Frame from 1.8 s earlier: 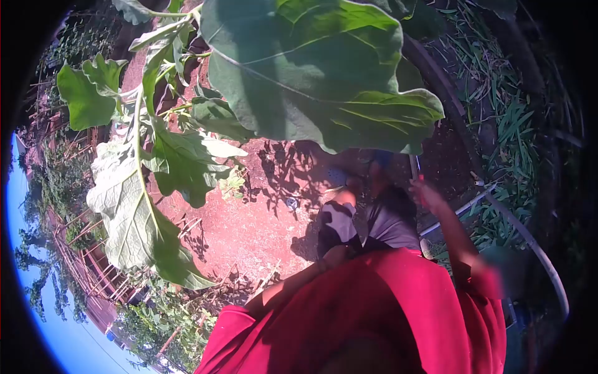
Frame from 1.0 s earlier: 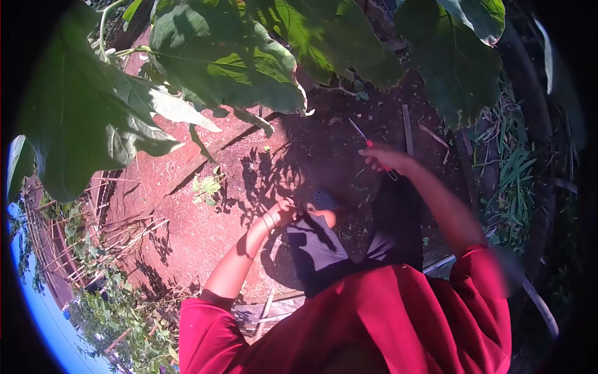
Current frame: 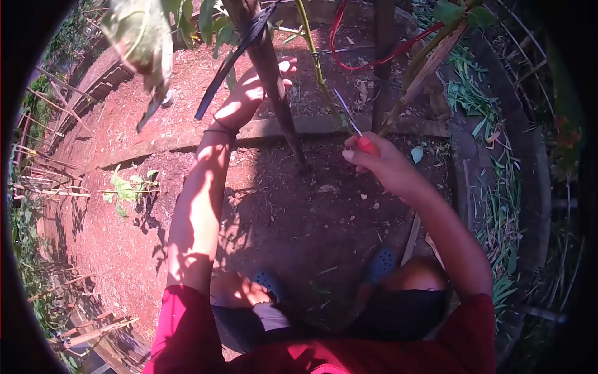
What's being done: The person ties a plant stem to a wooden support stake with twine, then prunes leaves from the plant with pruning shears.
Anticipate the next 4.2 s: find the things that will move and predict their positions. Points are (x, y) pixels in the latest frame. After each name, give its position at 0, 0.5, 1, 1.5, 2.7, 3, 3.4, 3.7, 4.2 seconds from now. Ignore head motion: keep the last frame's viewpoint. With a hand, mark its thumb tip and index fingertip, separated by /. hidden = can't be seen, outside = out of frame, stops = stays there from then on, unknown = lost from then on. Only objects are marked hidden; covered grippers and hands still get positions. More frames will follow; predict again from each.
red-handled pruning shears: (362, 140) (347, 107) (331, 91) (333, 88) (347, 118) (345, 117) (342, 108) (343, 106) (333, 88)
dark plastic twine strip: (344, 50) (344, 50) (338, 55) (342, 56) (335, 54) (326, 65) hidden hidden hidden
left hand: (210, 159)/(207, 155) (233, 161)/(243, 138) (299, 56)/(304, 49) (316, 60)/(315, 51) (296, 69)/(293, 54) (251, 282)/(256, 283) (249, 242)/(243, 243) (320, 67)/(315, 55) (322, 73)/(317, 57)
right hand: (345, 153)/(347, 149) (326, 113)/(335, 123) (309, 90)/(331, 108) (315, 98)/(318, 108) (331, 129)/(338, 137) (329, 129)/(332, 134) (323, 119)/(332, 126) (324, 115)/(331, 122) (314, 97)/(317, 106)

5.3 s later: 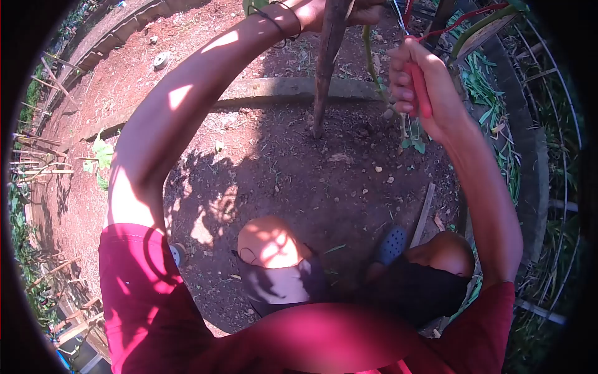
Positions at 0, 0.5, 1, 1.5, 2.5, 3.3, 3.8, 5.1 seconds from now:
red-handled pruning shears: (413, 51) (409, 53) (402, 46) (380, 49) (384, 41) (433, 21) (416, 47) (386, 20)
left hand: (385, 21)/outside (380, 15)/(366, 8) (323, 35)/(322, 8) (370, 16)/(367, 6) (361, 20)/(353, 7) (372, 24)/(366, 13) (366, 17)/(356, 11) (370, 22)/(363, 12)
right hand: (398, 45)/(385, 61) (395, 47)/(394, 69) (405, 28)/(397, 43) (405, 25)/(393, 47) (395, 21)/(385, 50) (420, 4)/(411, 34) (417, 36)/(409, 68) (387, 29)/(380, 45)

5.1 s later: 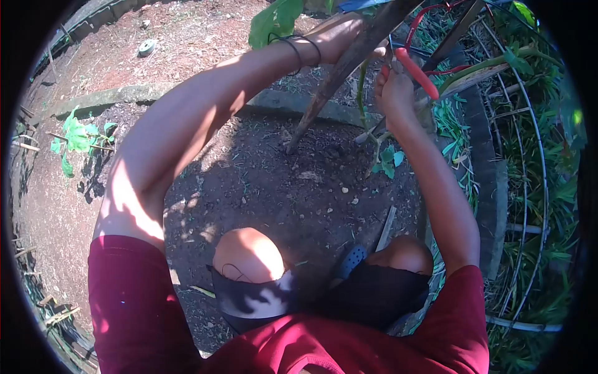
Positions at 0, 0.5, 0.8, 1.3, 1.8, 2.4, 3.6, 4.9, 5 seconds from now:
red-handled pruning shears: (397, 58) (402, 104) (373, 174) (358, 228) (363, 226) stops
dark plastic twine strip: hidden hidden (314, 45) (237, 165) (299, 211) stops
knotted dark plastic twine: hidden hidden hidden hidden (453, 119) (453, 119) (433, 104) (439, 107) (442, 107)
left hand: (379, 55)/(374, 45) (352, 36)/(354, 41) (286, 37)/(292, 44) (252, 189)/(256, 191) (358, 166)/(354, 150) (412, 92)/(399, 86) (410, 87)/(418, 94) (414, 92)/(416, 94) (414, 91)/(419, 93)
right hand: (390, 64)/(380, 77) (395, 97)/(385, 112) (380, 156)/(382, 177) (362, 223)/(369, 226) (433, 131)/(434, 128) (435, 84)/(432, 92) (401, 110)/(404, 99) (406, 115)/(410, 115) (406, 115)/(412, 112)

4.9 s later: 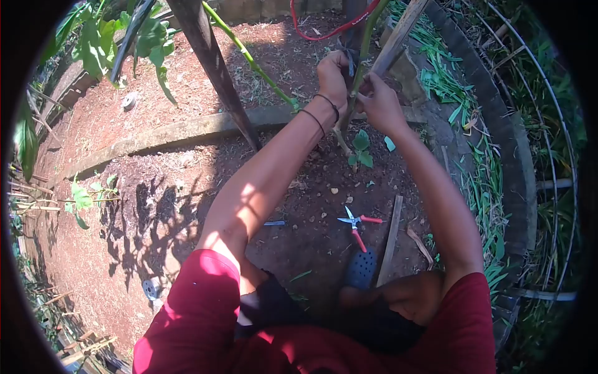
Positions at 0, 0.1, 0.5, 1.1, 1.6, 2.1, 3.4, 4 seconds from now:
red-handled pruning shears: (358, 225) (358, 225) (358, 225) (358, 225) (358, 225) (354, 227) (353, 230) (381, 212)
knotted dark plastic twine: (350, 65) (350, 64) (339, 59) (342, 66) (337, 60) (340, 43) (347, 50) (331, 48)
left hand: (345, 62)/(348, 63) (343, 61)/(350, 61) (337, 55)/(347, 57) (346, 57)/(363, 61) (319, 58)/(328, 51) (342, 37)/(346, 50) (341, 52)/(339, 60) (333, 45)/(333, 53)
right hand: (354, 92)/(363, 90) (353, 92)/(362, 86) (366, 61)/(367, 63) (375, 80)/(359, 86) (370, 201)/(374, 194) (367, 229)/(364, 218) (364, 229)/(364, 222) (392, 215)/(393, 207)

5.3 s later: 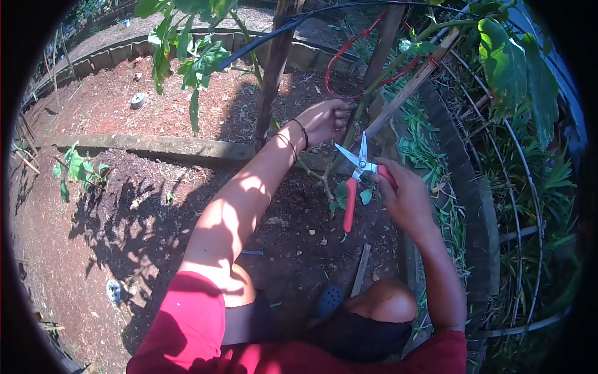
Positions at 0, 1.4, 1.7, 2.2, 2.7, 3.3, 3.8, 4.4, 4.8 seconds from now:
red-handled pruning shears: (362, 172) (369, 108) (372, 117) (365, 127) (362, 204) (335, 273) stops
knotted dark plastic twine: (354, 108) (359, 113) (359, 114) (351, 141) (342, 166) (284, 269) stops
flat dark wooden stake: (381, 54) (381, 54) (381, 54) (381, 54) (381, 54) (381, 54) (370, 117) (366, 134) (364, 137)
left hand: (347, 104)/(349, 110) (353, 109)/(352, 111) (355, 111)/(353, 113) (362, 101)/(359, 107) (321, 177)/(317, 175) (349, 137)/(337, 127) (356, 91)/(372, 101) (351, 92)/(359, 103) (350, 91)/(365, 104)
right hand: (381, 178)/(383, 163) (358, 126)/(369, 140) (364, 138)/(373, 146) (351, 144)/(357, 143) (358, 213)/(367, 228) (359, 235)/(362, 232) (355, 140)/(363, 132) (345, 132)/(332, 149) (348, 137)/(335, 148)

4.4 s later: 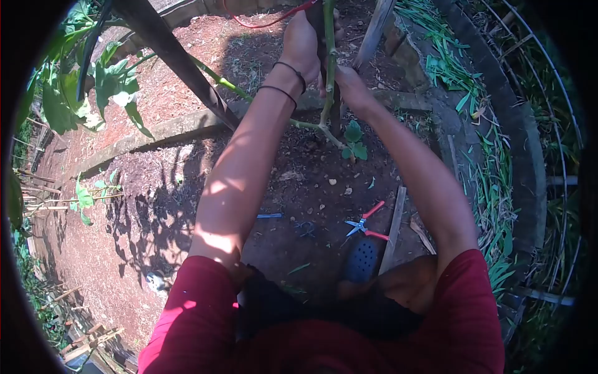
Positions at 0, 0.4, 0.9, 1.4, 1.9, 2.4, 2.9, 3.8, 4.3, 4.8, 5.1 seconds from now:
flat dark wooden stake: (329, 56) (334, 61) (341, 37) outside outside outside outside outside hidden outside outside
left hand: (312, 5)/(330, 15) (311, 5)/(339, 14) outside outside (374, 40)/(337, 27) (380, 69)/(363, 58) (379, 58)/(349, 72) (371, 54)/(354, 54) (374, 59)/(349, 44) (373, 60)/(336, 44) (372, 55)/(341, 42)
right hand: (329, 59)/(320, 84) (335, 64)/(325, 82) (348, 38)/(333, 67) (338, 21)/(326, 51) (336, 20)/(323, 37) (336, 11)/(322, 25) outside/(335, 5) (342, 1)/(337, 11) outside/(342, 11) outside/(312, 6) outside/(321, 10)

